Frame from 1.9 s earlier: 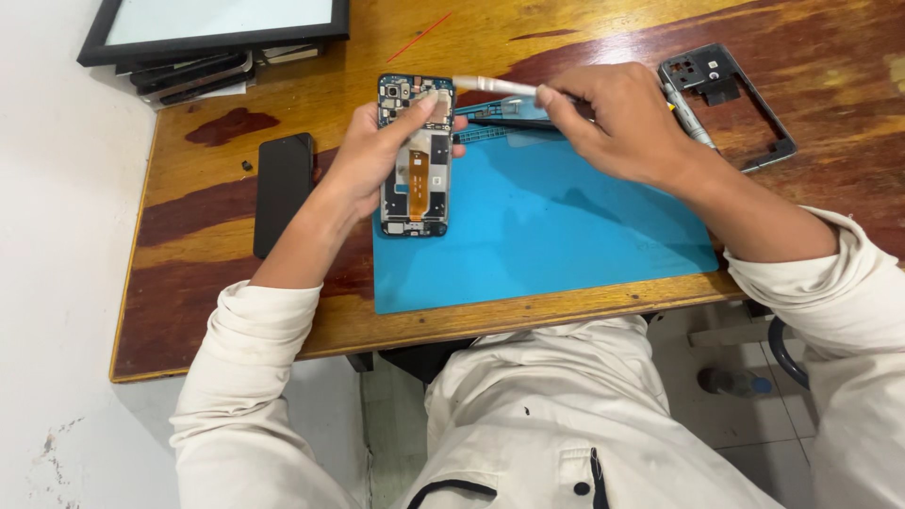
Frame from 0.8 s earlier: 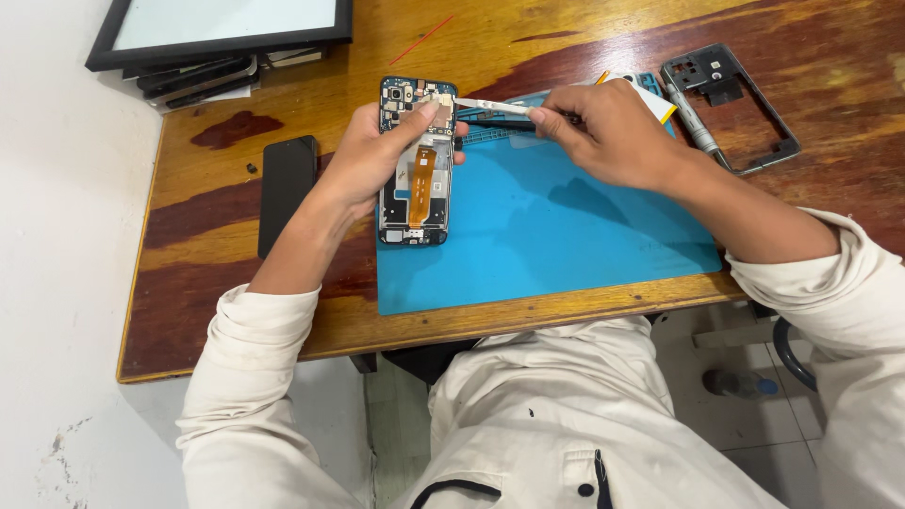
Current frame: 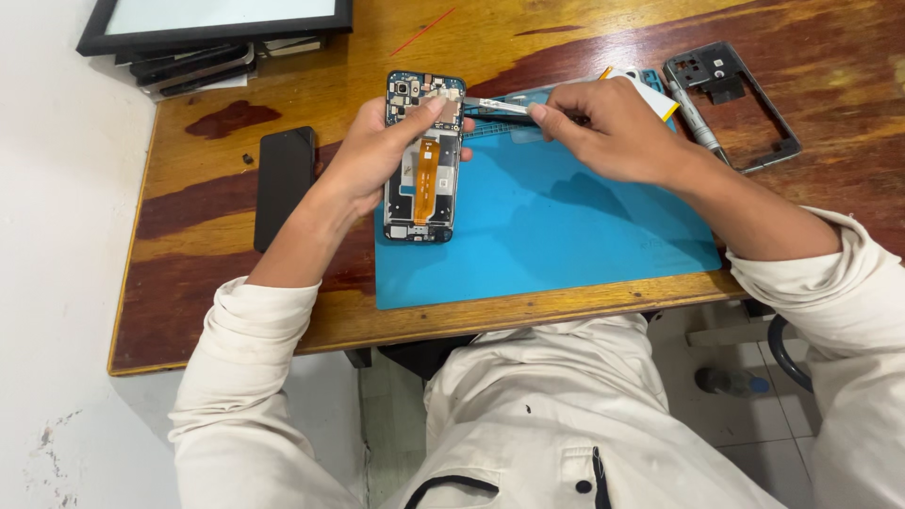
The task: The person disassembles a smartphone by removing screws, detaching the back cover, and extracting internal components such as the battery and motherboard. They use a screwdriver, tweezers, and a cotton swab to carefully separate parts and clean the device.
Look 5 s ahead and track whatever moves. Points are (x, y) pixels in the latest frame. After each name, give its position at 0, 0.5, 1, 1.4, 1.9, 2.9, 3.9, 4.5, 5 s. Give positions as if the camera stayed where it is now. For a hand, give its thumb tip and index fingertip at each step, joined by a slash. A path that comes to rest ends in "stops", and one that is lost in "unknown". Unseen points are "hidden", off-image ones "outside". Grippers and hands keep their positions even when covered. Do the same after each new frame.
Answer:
opened smartphone chassis with orange flex cable: (421, 157) (425, 159) (446, 186) (449, 184) (447, 183) (437, 174) (454, 178) (456, 179) (448, 181)
flat metal pry tool: (537, 112) (535, 107) (533, 143) (523, 143) (562, 74) (559, 106) (575, 65) (565, 107) (573, 62)
phone motherboard with copper shield: (426, 102) (430, 105) (467, 136) (466, 133) (464, 131) (444, 120) (459, 123) (456, 121) (450, 127)
small black loudspeaker module: (413, 233) (412, 233) (422, 257) (423, 257) (422, 256) (425, 247) (442, 254) (455, 256) (446, 257)
left hand: (441, 100)/(459, 105) (446, 105)/(462, 110) (483, 144)/(497, 146) (477, 141)/(489, 142) (480, 147)/(488, 141) (464, 128)/(473, 123) (479, 143)/(480, 121) (482, 155)/(475, 119) (472, 141)/(472, 121)
right hand: (538, 115)/(556, 138) (537, 121)/(558, 128) (511, 151)/(515, 158) (523, 154)/(528, 155) (565, 78)/(572, 67) (551, 107)/(574, 110) (590, 48)/(591, 63) (550, 102)/(557, 100) (588, 30)/(573, 74)

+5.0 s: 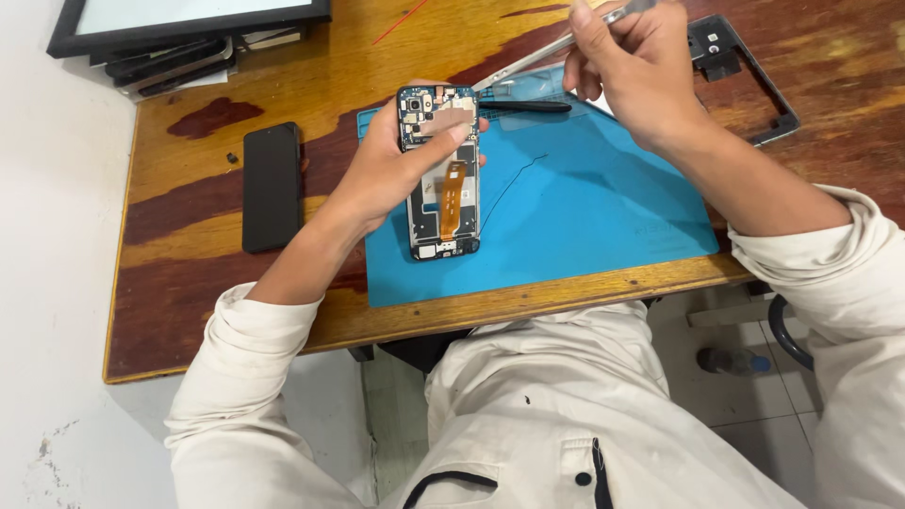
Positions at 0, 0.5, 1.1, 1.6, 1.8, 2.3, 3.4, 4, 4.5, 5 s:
opened smartphone chassis with orange flex cable: (440, 173) (440, 173) (444, 174) (445, 175) (455, 188) (479, 226) (474, 214) (390, 131) (371, 124) (409, 147)
flat metal pry tool: (563, 44) (564, 43) (567, 48) (542, 81) (531, 94) (563, 145) (581, 140) (588, 93) (579, 136) (558, 159)
phone motherboard with copper shield: (438, 117) (439, 118) (441, 120) (441, 119) (452, 125) (489, 162) (485, 152) (511, 101) (502, 162) (500, 162)
small black loudspeaker module: (441, 250) (441, 249) (444, 252) (447, 255) (455, 272) (467, 309) (455, 290) (425, 205) (397, 203) (415, 226)
left hand: (461, 131)/(462, 109) (450, 118)/(471, 64) (378, 77)/(483, 73) (380, 80)/(478, 65) (390, 85)/(483, 71) (429, 116)/(509, 107) (420, 109)/(509, 101) (296, 59)/(387, 37) (265, 49)/(377, 24) (346, 62)/(429, 51)

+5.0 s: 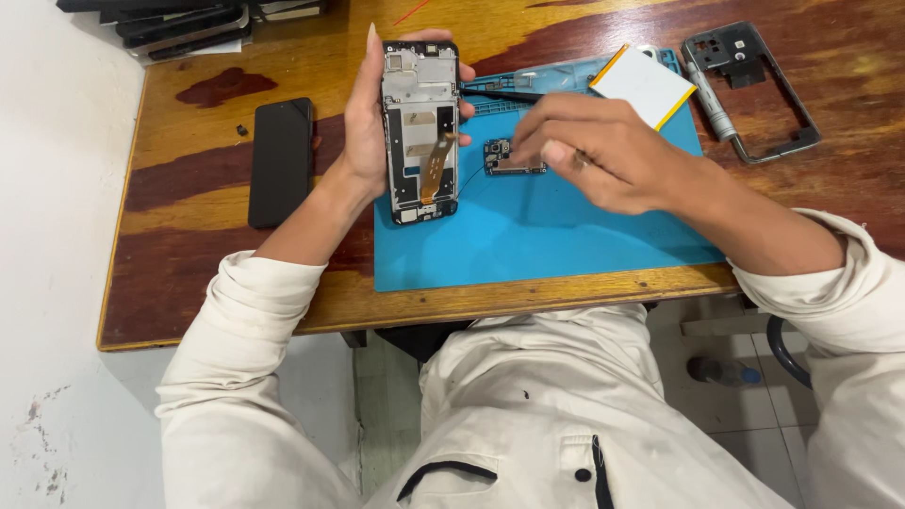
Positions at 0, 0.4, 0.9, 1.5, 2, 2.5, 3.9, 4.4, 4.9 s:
opened smartphone chassis with orange flex cable: (421, 133) (425, 130) (431, 128) (438, 132) (442, 137) (445, 136) (438, 126) (430, 128) (424, 120)
flat metal pry tool: (573, 156) (559, 175) (511, 210) (511, 208) (509, 194) (520, 176) (529, 236) (536, 201) (536, 191)
small black loudspeaker module: (421, 213) (425, 210) (432, 208) (432, 215) (434, 221) (436, 220) (450, 238) (446, 219) (446, 219)
left hand: (364, 41)/(449, 37) (377, 39)/(449, 42) (391, 39)/(455, 44) (397, 49)/(467, 37) (403, 59)/(466, 41) (408, 62)/(470, 48) (392, 44)/(466, 34) (383, 41)/(459, 40) (368, 34)/(452, 35)
right hand: (537, 155)/(522, 161) (522, 198)/(512, 177) (509, 230)/(485, 207) (511, 227)/(485, 207) (512, 209)/(484, 196) (519, 181)/(496, 180) (511, 246)/(501, 237) (509, 209)/(502, 205) (513, 203)/(509, 192)

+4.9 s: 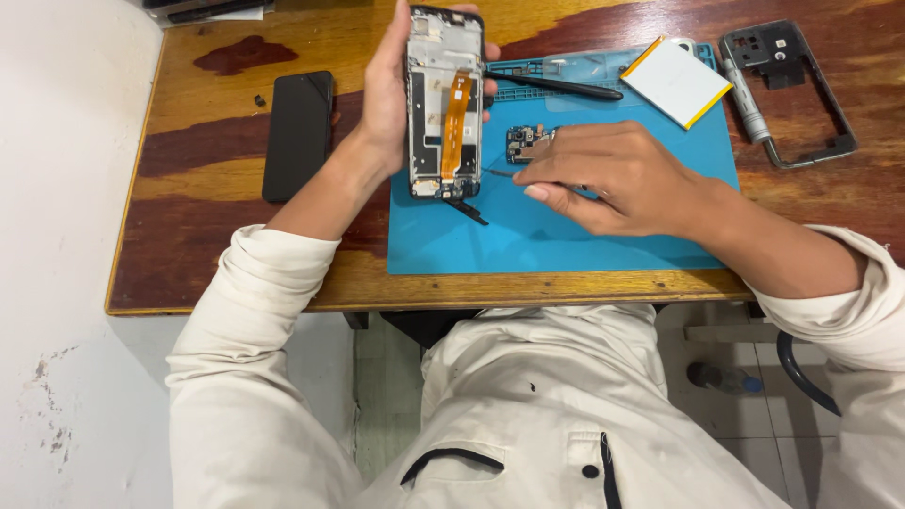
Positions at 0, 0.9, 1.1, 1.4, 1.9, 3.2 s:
opened smartphone chassis with orange flex cable: (444, 103) (436, 100) (436, 101) (435, 101) (433, 103) (398, 78)
flat metal pry tool: (554, 184) (537, 185) (537, 189) (537, 192) (508, 224) (515, 177)
left hand: (394, 9)/(478, 16) (374, 6)/(464, 21) (371, 8)/outside (369, 12)/outside (368, 9)/(442, 8) outside
right hand: (530, 194)/(526, 182) (529, 209)/(509, 179) (528, 211)/(510, 187) (527, 214)/(507, 192) (516, 252)/(488, 227) (526, 187)/(501, 187)

